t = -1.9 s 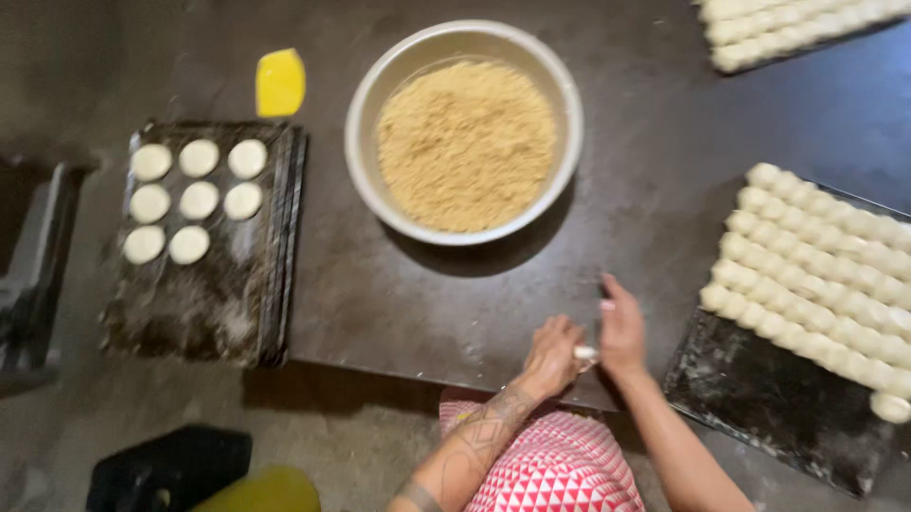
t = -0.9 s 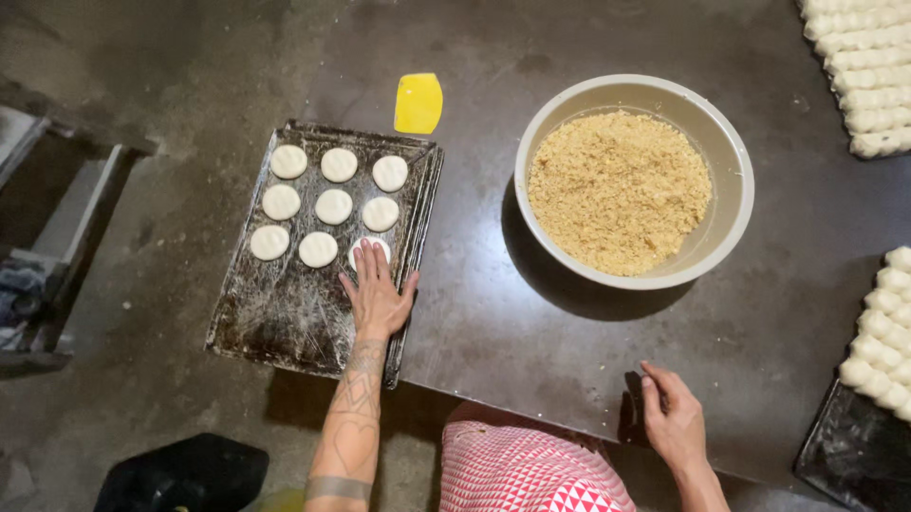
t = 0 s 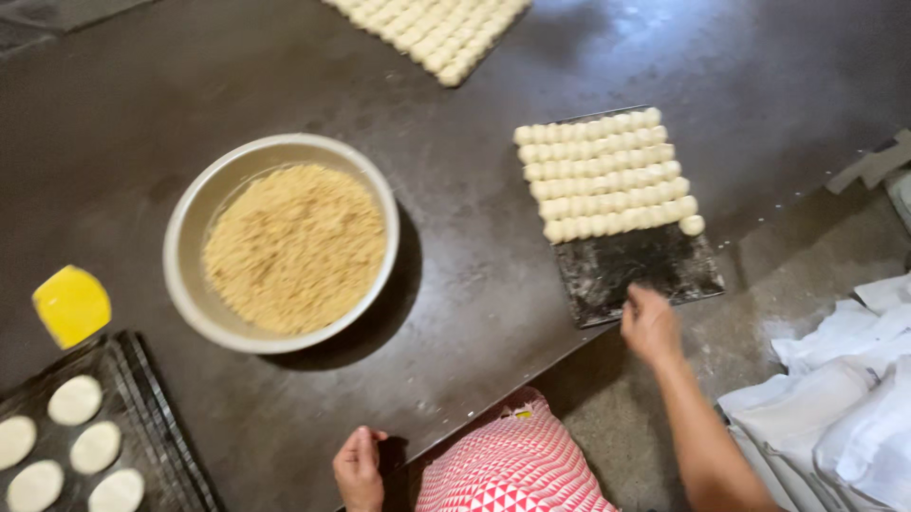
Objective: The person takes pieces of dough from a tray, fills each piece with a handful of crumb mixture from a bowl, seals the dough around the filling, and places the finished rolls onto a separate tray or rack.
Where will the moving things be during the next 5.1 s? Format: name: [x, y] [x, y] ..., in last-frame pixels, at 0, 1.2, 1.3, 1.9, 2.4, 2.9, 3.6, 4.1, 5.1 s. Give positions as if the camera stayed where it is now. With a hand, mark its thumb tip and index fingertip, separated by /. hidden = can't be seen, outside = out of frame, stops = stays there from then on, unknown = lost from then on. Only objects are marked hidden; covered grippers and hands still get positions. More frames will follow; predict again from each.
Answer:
white dough piece: [692, 225] [487, 358] [467, 362] [268, 430] outside [202, 428] [229, 302] [209, 318] [415, 401]
left hand: [364, 428]/[384, 436] [492, 364]/[485, 356] [467, 363]/[444, 335] [334, 404]/[323, 410] [309, 489]/[293, 498] [292, 400]/[274, 392] [296, 299]/[276, 280] [286, 297]/[276, 283] [400, 385]/[416, 364]
right hand: [627, 302]/[631, 287] [495, 369]/[478, 338] [482, 368]/[465, 351] [331, 374]/[292, 364] [331, 232]/[331, 233] [290, 253]/[288, 257] [268, 294]/[264, 287] [265, 324]/[240, 300] [441, 418]/[422, 380]

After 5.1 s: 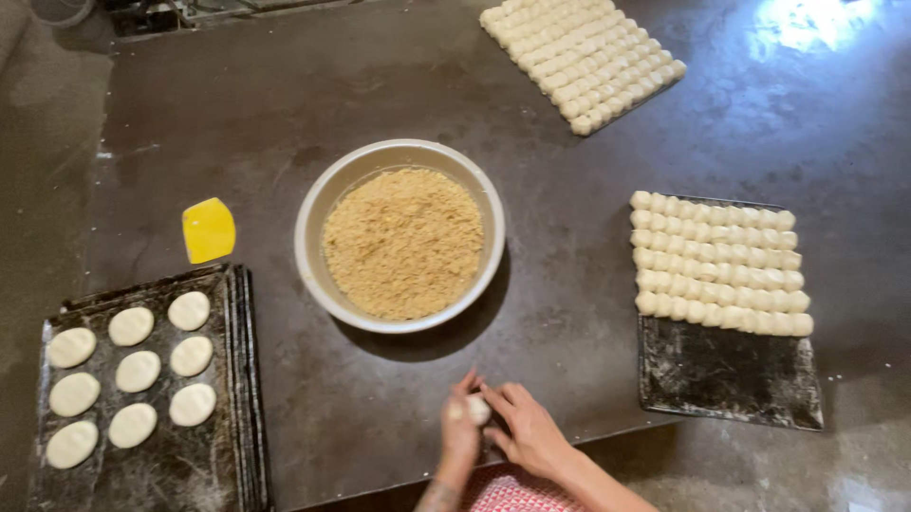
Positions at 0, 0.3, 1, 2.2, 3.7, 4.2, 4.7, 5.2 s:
white dough piece: [474, 410] [558, 409] [570, 413] [109, 476] hidden hidden [69, 468] [69, 468]
white dough piece: [646, 303] [646, 303] [646, 303] [646, 303] [646, 303] [636, 290] [567, 362] [447, 356]
left hand: [456, 388]/[474, 374] [561, 417]/[551, 395] [546, 434]/[541, 407] [103, 484]/[73, 481] [272, 442]/[275, 435] [591, 365]/[587, 349] [558, 360]/[560, 357] [459, 357]/[456, 343]
right hand: [491, 435]/[485, 392] [565, 420]/[555, 398] [552, 350]/[553, 318] [477, 387]/[473, 367] [613, 367]/[616, 350] [644, 292]/[646, 282] [584, 363]/[570, 346] [480, 389]/[447, 363]

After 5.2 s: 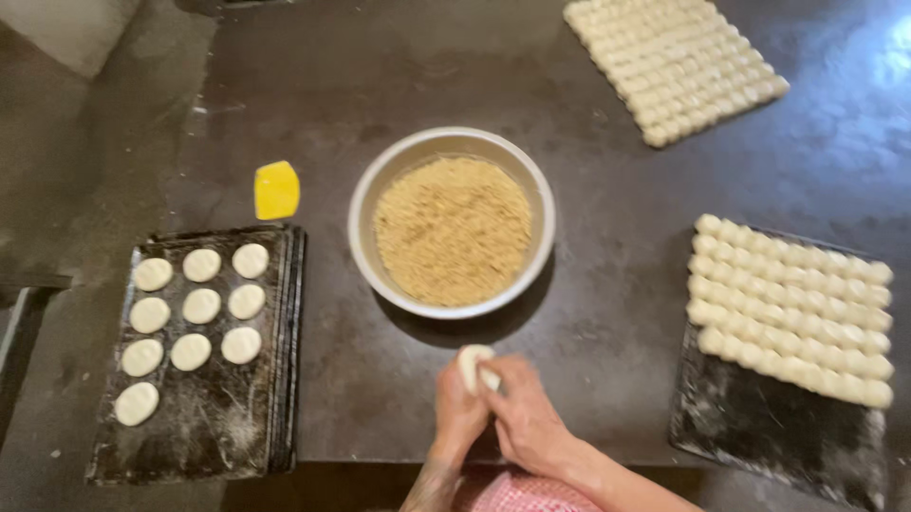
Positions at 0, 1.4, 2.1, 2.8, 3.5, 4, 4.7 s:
white dough piece: [477, 367] [431, 232] [389, 234] [405, 255] [353, 308] [529, 393] [593, 416]
left hand: [488, 371]/[488, 356] [460, 245]/[447, 225] [418, 247]/[408, 229] [425, 265]/[423, 244] [364, 302]/[374, 303] [544, 377]/[542, 396] [578, 417]/[579, 413]
right hand: [502, 409]/[475, 377] [431, 236]/[431, 223] [477, 241]/[476, 234] [412, 267]/[410, 262] [468, 311]/[468, 279] [555, 425]/[557, 387] [594, 425]/[590, 417]

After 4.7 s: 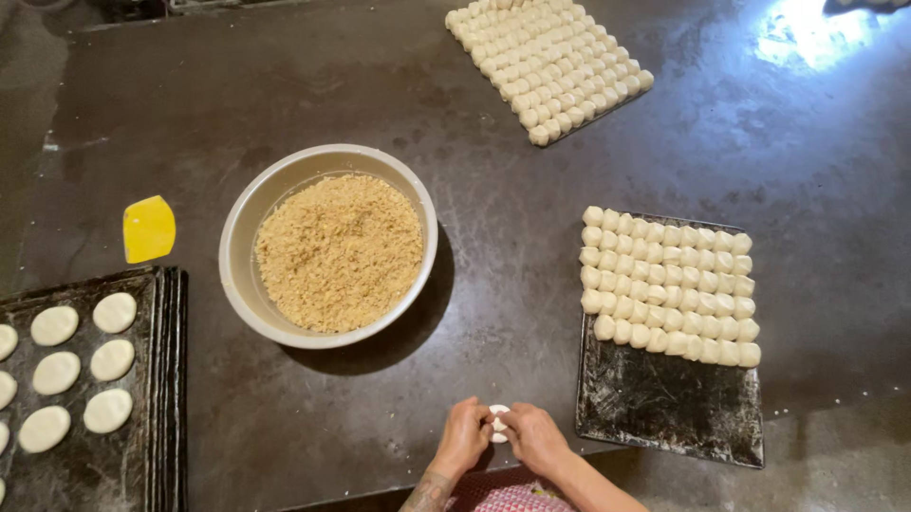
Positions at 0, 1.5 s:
white dough piece: [498, 422] [139, 465]
left hand: [490, 424]/[490, 420] [131, 481]/[124, 460]
right hand: [502, 430]/[499, 422] [454, 389]/[460, 365]

